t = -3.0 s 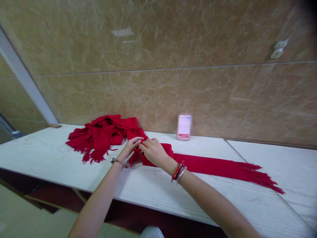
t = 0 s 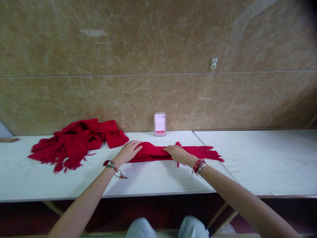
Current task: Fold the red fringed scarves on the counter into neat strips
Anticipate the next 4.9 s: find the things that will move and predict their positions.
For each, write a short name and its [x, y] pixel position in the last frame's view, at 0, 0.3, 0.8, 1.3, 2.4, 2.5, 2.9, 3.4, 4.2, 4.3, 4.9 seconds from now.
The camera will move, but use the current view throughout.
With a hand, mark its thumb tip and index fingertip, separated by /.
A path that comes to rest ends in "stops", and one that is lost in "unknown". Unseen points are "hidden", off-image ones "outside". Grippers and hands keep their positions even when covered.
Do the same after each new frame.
red fringed scarf: [158, 152] [158, 151] [163, 151] [165, 150] [162, 155] [161, 153] [157, 156] [150, 153] stops
left hand: [141, 147]/[142, 142] [137, 150]/[135, 139] [141, 155]/[140, 142] [136, 157]/[138, 149] [151, 158]/[157, 146] [145, 149]/[155, 146] [138, 156]/[149, 157] [161, 158]/[172, 153] [177, 155]/[179, 152] [181, 154]/[184, 149] [182, 156]/[185, 151]
right hand: [171, 153]/[163, 150] [176, 148]/[170, 147] [186, 153]/[176, 149] [190, 149]/[181, 146] [200, 154]/[187, 145] [202, 153]/[190, 147] [194, 154]/[186, 152] [193, 148]/[186, 145] [198, 154]/[187, 145] [197, 152]/[188, 147] [195, 153]/[192, 155]

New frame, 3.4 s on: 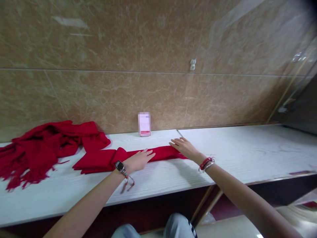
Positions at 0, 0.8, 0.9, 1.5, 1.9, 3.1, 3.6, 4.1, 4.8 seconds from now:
left hand: [144, 161]/[156, 153] [160, 155]/[163, 152] [164, 154]/[167, 149] [166, 156]/[168, 150] stops
right hand: [176, 147]/[169, 144] [181, 152]/[171, 145] [180, 150]/[171, 146] [178, 151]/[175, 154] [180, 155]/[178, 157] [184, 154]/[178, 154] [179, 152]/[174, 152] [186, 147]/[180, 146] [182, 148]/[176, 148]

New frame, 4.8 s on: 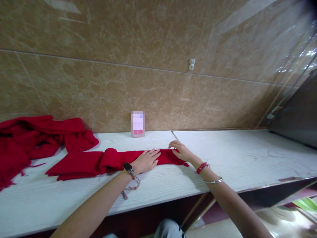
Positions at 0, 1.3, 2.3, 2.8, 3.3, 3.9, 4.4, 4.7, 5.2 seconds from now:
right hand: [176, 152]/[170, 151] [175, 156]/[168, 158] [179, 153]/[174, 156] [181, 154]/[177, 157] [180, 156]/[177, 159] [182, 155]/[179, 158] [182, 157]/[184, 161] [173, 153]/[167, 153] [171, 150]/[166, 151]

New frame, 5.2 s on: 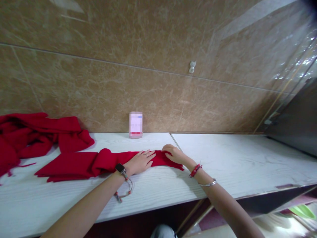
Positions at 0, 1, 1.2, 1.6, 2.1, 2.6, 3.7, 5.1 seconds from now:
red fringed scarf: [113, 161] [115, 162] [114, 162] [115, 162] [118, 161] [119, 161] [130, 160] [150, 159]
right hand: [169, 153]/[163, 154] [168, 159]/[165, 146] [168, 168]/[163, 151] [176, 157]/[172, 145] [177, 156]/[173, 150] [163, 160]/[160, 155] [154, 161]/[150, 154] [126, 167]/[122, 156]

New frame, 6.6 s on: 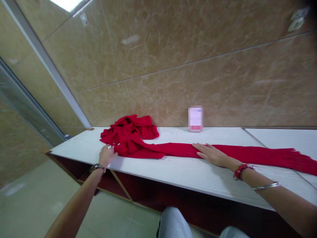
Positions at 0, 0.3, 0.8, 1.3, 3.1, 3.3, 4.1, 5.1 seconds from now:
red fringed scarf: [188, 151] [195, 152] [205, 151] [205, 153] [185, 153] [182, 153] [194, 153] [186, 150]
left hand: [117, 153]/[115, 151] [132, 152]/[131, 148] [140, 150]/[139, 142] [119, 140]/[117, 139] [123, 153]/[124, 147] [116, 151]/[117, 145] [136, 147]/[137, 141] [178, 150]/[179, 143]
right hand: [198, 154]/[193, 146] [212, 157]/[205, 148] [179, 155]/[174, 144] [179, 157]/[174, 146] [145, 158]/[144, 151] [138, 155]/[138, 148] [153, 151]/[153, 143] [210, 152]/[204, 146]

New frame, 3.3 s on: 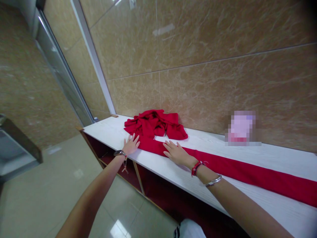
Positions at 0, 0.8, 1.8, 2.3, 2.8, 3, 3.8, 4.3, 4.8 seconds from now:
red fringed scarf: [218, 165] [237, 170] [222, 162] [201, 153] [203, 155] [208, 155] [225, 161] [220, 160] [202, 154]
left hand: [139, 142]/[140, 136] [161, 143]/[162, 137] [212, 159]/[212, 151] [236, 160]/[233, 150] [236, 165]/[238, 157] [248, 166]/[247, 158] [303, 186]/[305, 177] [301, 185]/[299, 174] [259, 178]/[255, 165]
right hand: [164, 152]/[163, 145] [181, 152]/[180, 144] [263, 175]/[251, 163] [301, 179]/[289, 164] outside outside outside outside [287, 183]/[274, 166]

